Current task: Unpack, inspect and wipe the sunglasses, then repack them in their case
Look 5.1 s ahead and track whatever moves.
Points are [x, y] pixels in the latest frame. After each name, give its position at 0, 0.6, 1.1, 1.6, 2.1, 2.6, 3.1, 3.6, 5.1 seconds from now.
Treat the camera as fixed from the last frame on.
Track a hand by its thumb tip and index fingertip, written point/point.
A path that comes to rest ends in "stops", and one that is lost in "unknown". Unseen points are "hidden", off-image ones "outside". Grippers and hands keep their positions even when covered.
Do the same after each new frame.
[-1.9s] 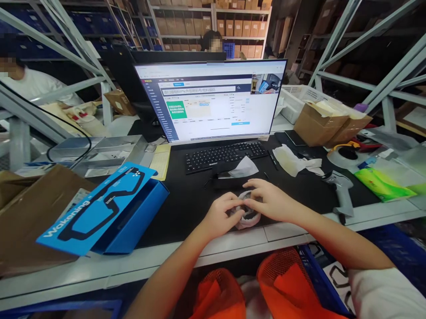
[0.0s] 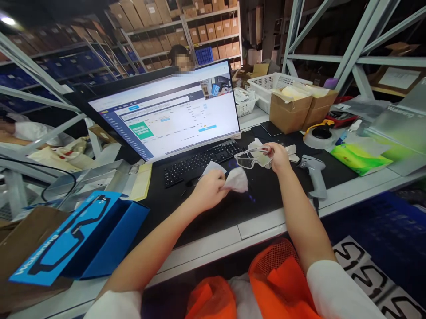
translucent sunglasses frame: [254, 159] [260, 151] [261, 151] [259, 150] [246, 158] [215, 191] [212, 197] [212, 195] [212, 193]
clear visor lens: [254, 159] [260, 152] [261, 153] [259, 152] [246, 160] [215, 193] [214, 200] [213, 199] [213, 195]
spare lens in white paper sleeve: [234, 182] [233, 171] [234, 175] [230, 178] [223, 174] [203, 180] stops
left hand: [228, 187]/[225, 191] [224, 170]/[226, 173] [226, 175]/[225, 177] [220, 175]/[217, 177] [219, 169]/[214, 170] [197, 187]/[199, 200] [198, 206]/[204, 216] [194, 204]/[201, 212] [212, 208]/[211, 191]
right hand: [268, 144]/[269, 149] [278, 143]/[277, 148] [279, 143]/[279, 147] [277, 143]/[277, 148] [264, 145]/[264, 153] [225, 175]/[230, 178] [223, 178]/[219, 175] [223, 174]/[221, 176] [223, 171]/[223, 182]

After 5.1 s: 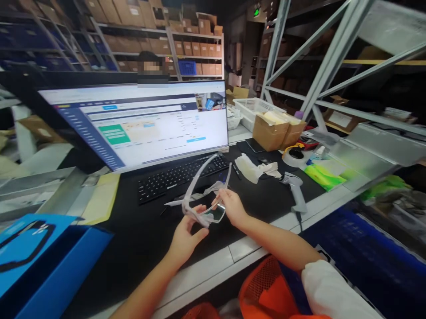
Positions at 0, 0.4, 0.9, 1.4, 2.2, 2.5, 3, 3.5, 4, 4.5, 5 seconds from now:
translucent sunglasses frame: [205, 211] [193, 216] [187, 216] [183, 220] [174, 221] [175, 227] [177, 224] [170, 225] [175, 227] [175, 225] [171, 228]
clear visor lens: [206, 214] [198, 217] [195, 216] [193, 219] [188, 220] [190, 223] [192, 222] [186, 222] [192, 222] [190, 221] [139, 207]
left hand: [207, 229]/[202, 208] [196, 216]/[193, 208] [188, 212]/[191, 208] [186, 215]/[189, 211] [188, 219]/[189, 209] [186, 223]/[187, 214] [185, 222]/[188, 214] [186, 220]/[188, 209] [186, 226]/[184, 221] [186, 218]/[184, 202] [143, 208]/[138, 195]
right hand: [219, 187]/[216, 198] [217, 193]/[213, 205] [212, 198]/[209, 208] [211, 200]/[209, 209] [215, 208]/[210, 210] [212, 204]/[208, 209] [213, 203]/[212, 210] [212, 208]/[210, 211] [212, 204]/[211, 210] [219, 203]/[216, 206] [222, 210]/[218, 209]

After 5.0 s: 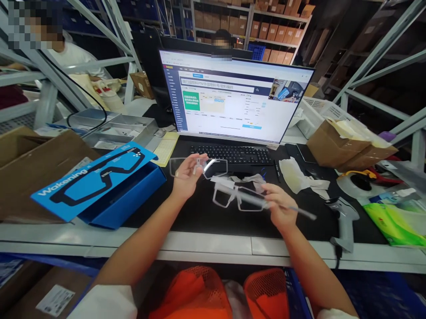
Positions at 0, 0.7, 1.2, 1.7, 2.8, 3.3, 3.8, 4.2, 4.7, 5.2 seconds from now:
translucent sunglasses frame: [238, 196] [223, 204] [224, 198] stops
clear visor lens: [199, 167] [202, 166] [206, 168] hidden [232, 163] [240, 172] [238, 169] [240, 172] [225, 160] [236, 170]
white cleaning cloth: [317, 187] [317, 187] [317, 187] [320, 185] hidden [288, 195] [300, 191] [292, 185] [265, 163] [294, 169]
right hand: [270, 202]/[264, 199] [235, 208]/[227, 203] [303, 185]/[296, 177] [313, 181]/[312, 179] [271, 154]/[265, 170] [246, 180]/[247, 186] [253, 177]/[260, 185] [251, 173]/[251, 181] [244, 157]/[233, 162] [259, 155]/[247, 168]

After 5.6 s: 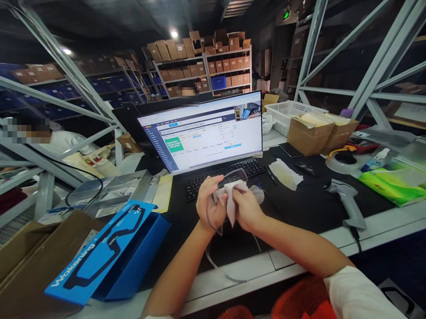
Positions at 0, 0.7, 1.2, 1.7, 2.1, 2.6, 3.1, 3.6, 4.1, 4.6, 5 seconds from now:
clear visor lens: [222, 191] [212, 188] [230, 193] [221, 189] [231, 191] [233, 188] [210, 183] [225, 189] [218, 181] [228, 185] [229, 187]
white cleaning cloth: [232, 197] [264, 174] [243, 209] [244, 203] [243, 202] [247, 200] [229, 192] [239, 184] [259, 169] [251, 186] [246, 191]
left hand: [225, 195]/[218, 188] [215, 190]/[213, 176] [232, 202]/[235, 186] [224, 193]/[224, 180] [233, 200]/[234, 186] [236, 201]/[237, 185] [218, 185]/[210, 174] [228, 193]/[218, 187] [218, 179]/[217, 167] [225, 185]/[228, 179] [228, 188]/[231, 180]
right hand: [228, 186]/[224, 188] [263, 161]/[265, 173] [236, 207]/[244, 211] [240, 203]/[241, 205] [234, 196]/[241, 200] [234, 194]/[240, 200] [230, 181]/[229, 184] [238, 168]/[237, 178] [268, 152]/[262, 156] [248, 181]/[245, 187] [238, 188]/[245, 195]

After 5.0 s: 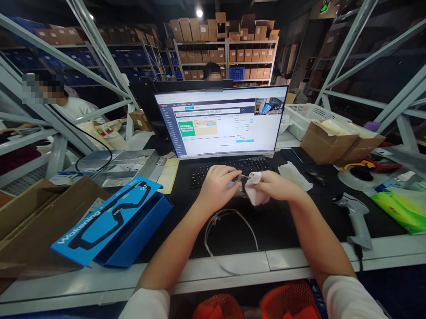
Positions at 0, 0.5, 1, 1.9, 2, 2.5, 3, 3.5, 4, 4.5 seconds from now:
clear visor lens: [239, 182] [243, 185] [238, 183] [244, 193] [245, 196] [236, 184] [233, 173] [235, 176] [244, 188] [250, 193]
white cleaning cloth: [256, 189] [260, 191] [267, 189] [259, 205] [260, 212] [266, 197] [239, 180] [251, 182] [289, 162] [261, 174]
left hand: [238, 182]/[243, 174] [241, 184]/[246, 179] [236, 180]/[239, 173] [243, 191]/[249, 186] [245, 192]/[251, 189] [233, 182]/[236, 174] [231, 176]/[228, 172] [232, 175]/[231, 172] [241, 185]/[242, 179] [251, 197]/[251, 186]
right hand: [248, 184]/[254, 192] [251, 187]/[251, 193] [260, 186]/[262, 191] [254, 204]/[263, 213] [249, 204]/[260, 209] [260, 194]/[265, 200] [230, 180]/[223, 169] [261, 161]/[244, 156] [305, 146]/[291, 146] [252, 173]/[253, 176]

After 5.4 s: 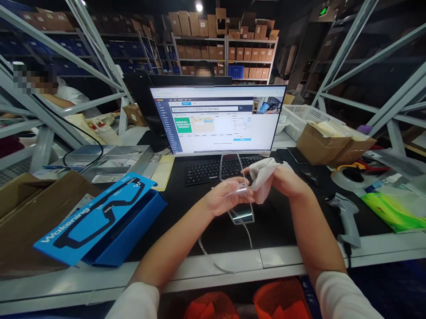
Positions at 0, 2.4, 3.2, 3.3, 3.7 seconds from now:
translucent sunglasses frame: [214, 217] [214, 217] [217, 213] [218, 211] [239, 196]
clear visor lens: [237, 189] [242, 197] [176, 161] [179, 162] [216, 179]
white cleaning cloth: [263, 177] [320, 171] [297, 181] stops
left hand: [236, 183]/[248, 185] [248, 202]/[238, 185] [187, 157]/[178, 146] [190, 158]/[181, 148] [222, 182]/[216, 169]
right hand: [263, 165]/[248, 172] [314, 164]/[317, 170] [231, 216]/[233, 215] [232, 211]/[234, 212] [235, 185]/[238, 195]

